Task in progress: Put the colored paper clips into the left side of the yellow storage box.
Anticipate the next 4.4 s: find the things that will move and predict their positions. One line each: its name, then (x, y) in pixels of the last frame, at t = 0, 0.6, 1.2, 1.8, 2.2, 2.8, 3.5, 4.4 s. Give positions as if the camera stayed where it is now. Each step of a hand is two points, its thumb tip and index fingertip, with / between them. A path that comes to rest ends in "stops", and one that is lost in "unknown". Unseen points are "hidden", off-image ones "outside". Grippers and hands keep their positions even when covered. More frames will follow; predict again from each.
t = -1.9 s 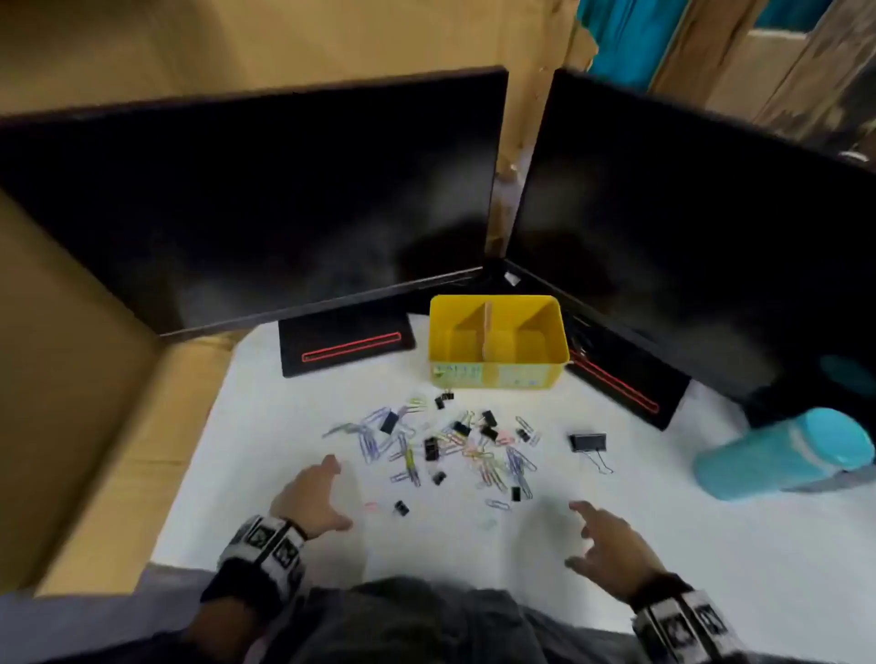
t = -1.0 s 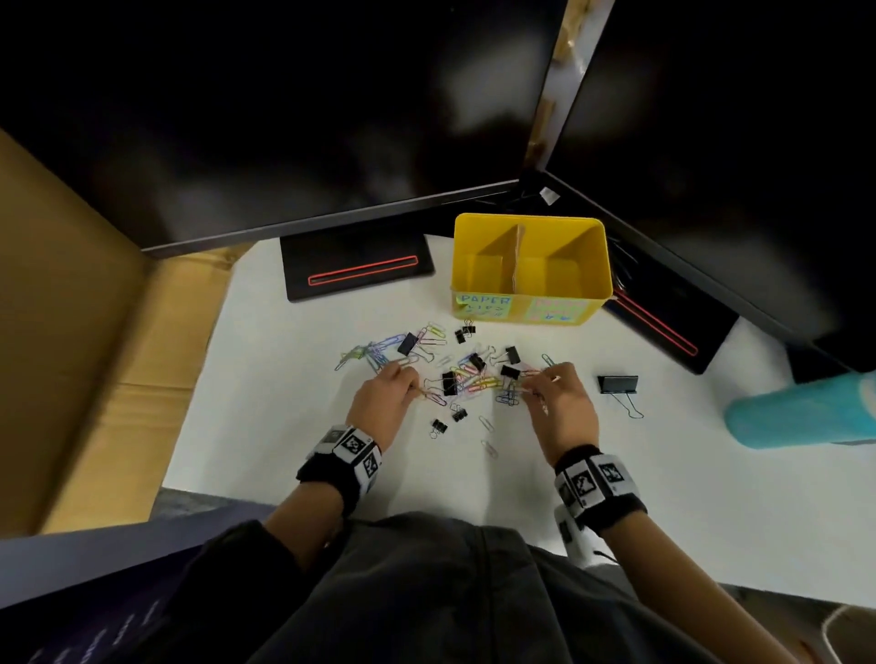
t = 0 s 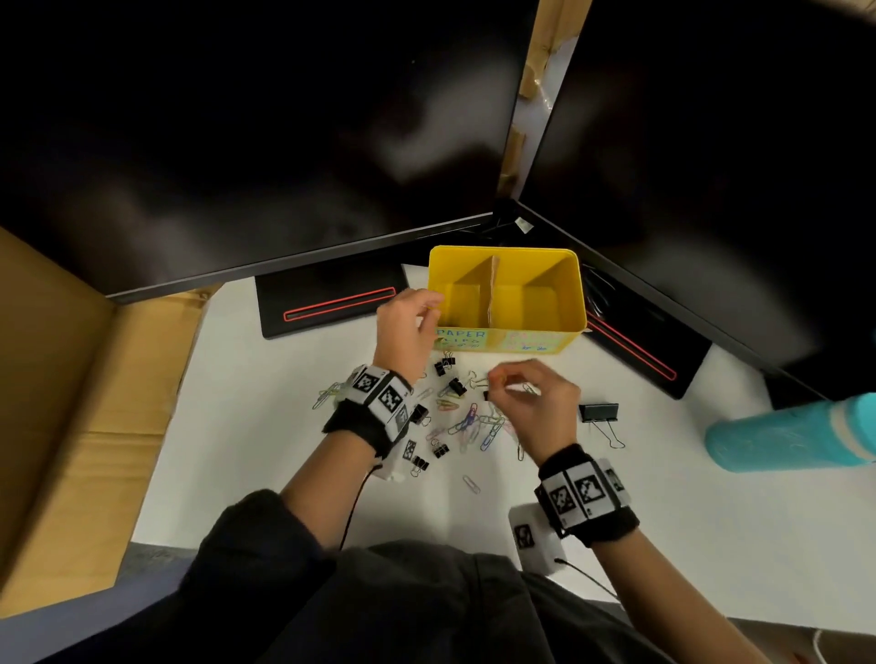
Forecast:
left hand: (435, 311)/(442, 298) (420, 347)/(417, 333) (464, 415)/(441, 372) (487, 440)/(473, 380) (476, 473)/(476, 406) (443, 437)/(460, 412) (448, 417)/(452, 415) (416, 401)/(414, 378)
right hand: (493, 386)/(492, 379) (551, 351)/(564, 311) (474, 351)/(469, 308) (524, 455)/(527, 408) (520, 491)/(531, 434) (502, 432)/(509, 431) (472, 279)/(474, 271) (506, 446)/(479, 403)

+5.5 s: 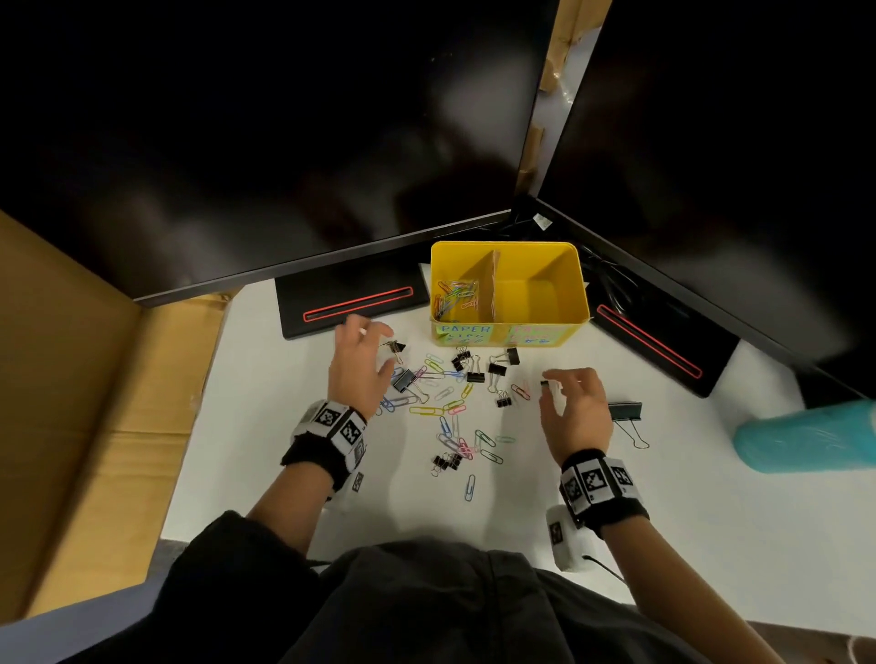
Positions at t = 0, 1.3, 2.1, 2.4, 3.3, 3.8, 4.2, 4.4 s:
medium black binder clip: (404, 379) (395, 402) (380, 365) (380, 365) (380, 365) (380, 365) (375, 366) (372, 366)
bunch of colored paper clips: hidden hidden (427, 427) (432, 429) (433, 422) (448, 415) (435, 377) (459, 305)
left hand: (392, 360)/(392, 337) (407, 413)/(403, 397) (407, 438)/(404, 413) (425, 466)/(418, 409) (413, 464)/(397, 402) (429, 421)/(429, 413) (438, 380)/(438, 376) (458, 315)/(454, 312)
right hand: (544, 390)/(543, 380) (463, 401)/(429, 354) (477, 441)/(464, 424) (461, 507)/(484, 455) (454, 442)/(467, 399) (471, 408)/(469, 405) (476, 307)/(469, 291) (515, 339)/(503, 328)

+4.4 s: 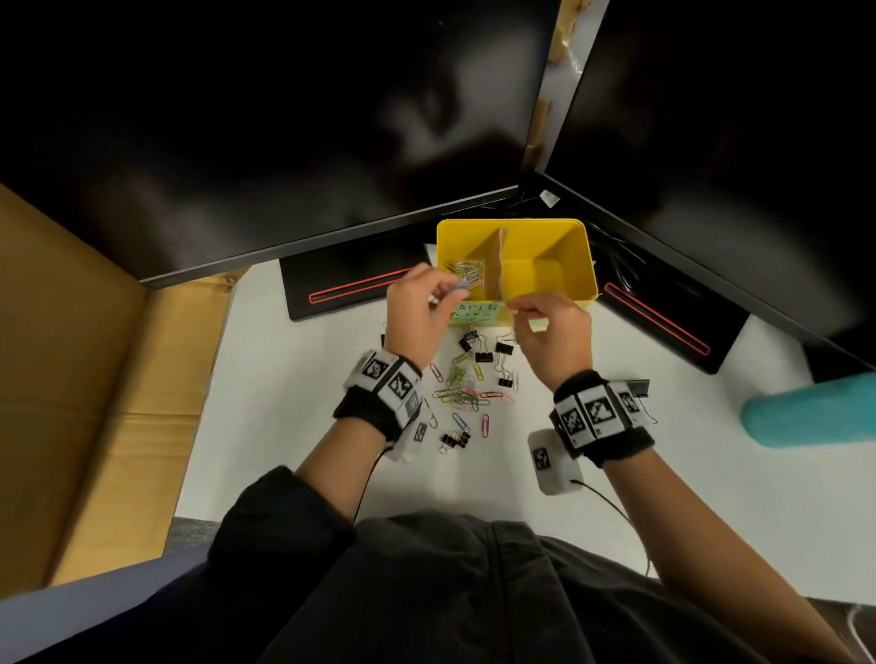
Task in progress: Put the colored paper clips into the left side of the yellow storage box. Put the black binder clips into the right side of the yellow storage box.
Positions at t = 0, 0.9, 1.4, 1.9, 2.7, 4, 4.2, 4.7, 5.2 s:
medium black binder clip: (379, 346) (368, 348) (356, 339) stops
left hand: (465, 292)/(461, 289) (365, 350)/(373, 344) (363, 352)/(355, 326) (452, 424)/(457, 381) (445, 400)/(443, 390) (458, 385)/(462, 365) (462, 405)/(470, 379) (431, 455)/(424, 382) (445, 428)/(434, 378)
right hand: (522, 316)/(510, 305) (447, 388)/(411, 358) (451, 411)/(414, 378) (520, 414)/(512, 375) (455, 404)/(458, 391) (552, 409)/(556, 370) (541, 399)/(549, 354) (475, 431)/(484, 381) (467, 426)/(473, 377)

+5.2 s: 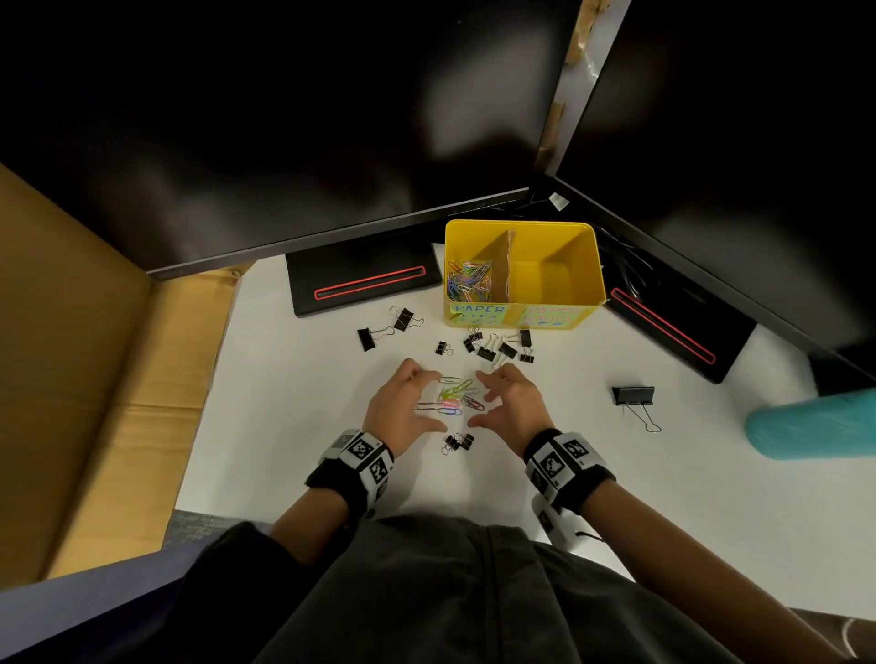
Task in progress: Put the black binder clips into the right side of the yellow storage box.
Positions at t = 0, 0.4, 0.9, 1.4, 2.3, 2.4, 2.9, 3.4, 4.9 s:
left hand: (448, 430)/(439, 379) (426, 435)/(432, 415) (469, 308)/(465, 314) (397, 411)/(401, 401) (459, 406)/(456, 391) (458, 405)/(459, 376) (453, 404)/(446, 402) (429, 412)/(440, 406) (408, 387)/(406, 392)
right hand: (471, 428)/(478, 379) (477, 407)/(472, 401) (488, 268)/(492, 254) (489, 393)/(470, 371) (466, 410)/(467, 395) (468, 408)/(466, 398) (476, 404)/(477, 402) (489, 341)/(489, 344) (500, 274)/(499, 275)

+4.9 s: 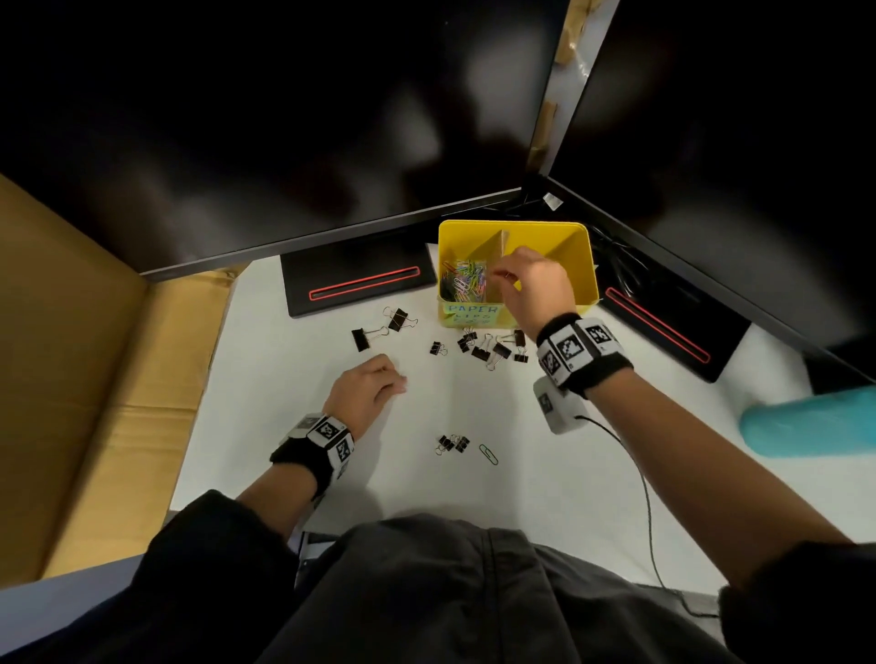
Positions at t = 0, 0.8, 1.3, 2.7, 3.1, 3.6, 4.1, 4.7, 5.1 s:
medium black binder clip: (360, 340) (360, 340) (360, 340) (446, 373) (436, 391) (436, 390) (452, 382) hidden hidden
small black binder clip: (519, 338) (519, 338) hidden (503, 378) hidden hidden hidden hidden hidden
left hand: (402, 387)/(400, 392) (478, 276)/(470, 281) (412, 313)/(418, 299) (443, 399)/(457, 377) (447, 396)/(447, 385) (435, 392)/(442, 386) (450, 386)/(453, 374) (545, 295)/(550, 276) (461, 419)/(472, 408)
right hand: (493, 274)/(492, 274) (490, 449)/(496, 449) (476, 304)/(462, 288) (498, 410)/(489, 382) (512, 361)/(515, 342) (475, 421)/(474, 381) (562, 433)/(548, 417) (613, 347)/(608, 333) (563, 309)/(549, 296)

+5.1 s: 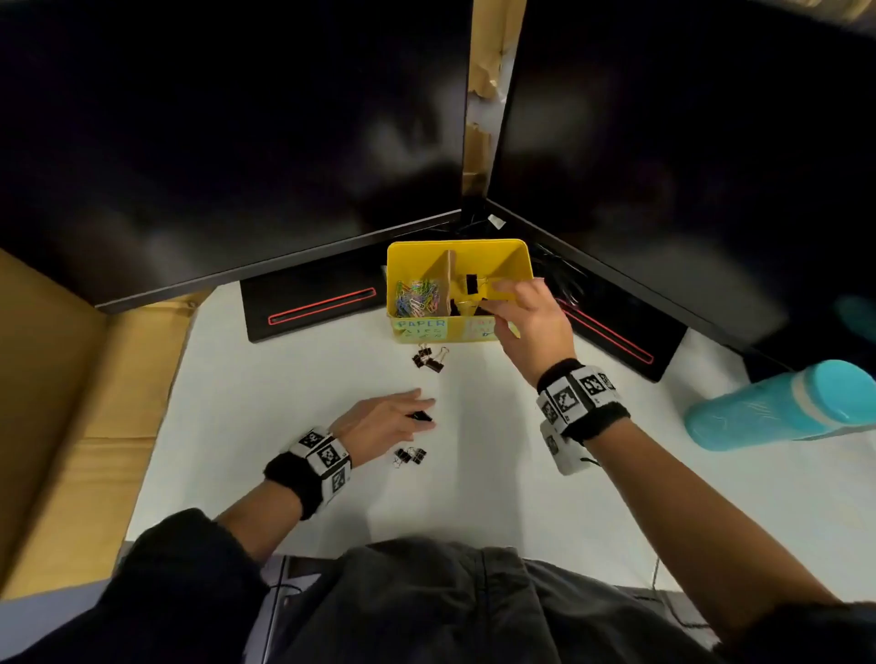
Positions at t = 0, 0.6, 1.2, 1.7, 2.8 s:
small black binder clip: (402, 456) (435, 444) hidden hidden hidden
small black binder clip: (419, 456) (445, 444) hidden hidden hidden
left hand: (415, 431)/(428, 421) (364, 438)/(381, 422) (438, 360)/(447, 367) (449, 330)/(463, 328) (418, 396)/(425, 389)
right hand: (502, 319)/(488, 307) (446, 453)/(429, 447) (522, 304)/(512, 291) (496, 366)/(481, 353) (461, 395)/(439, 362)

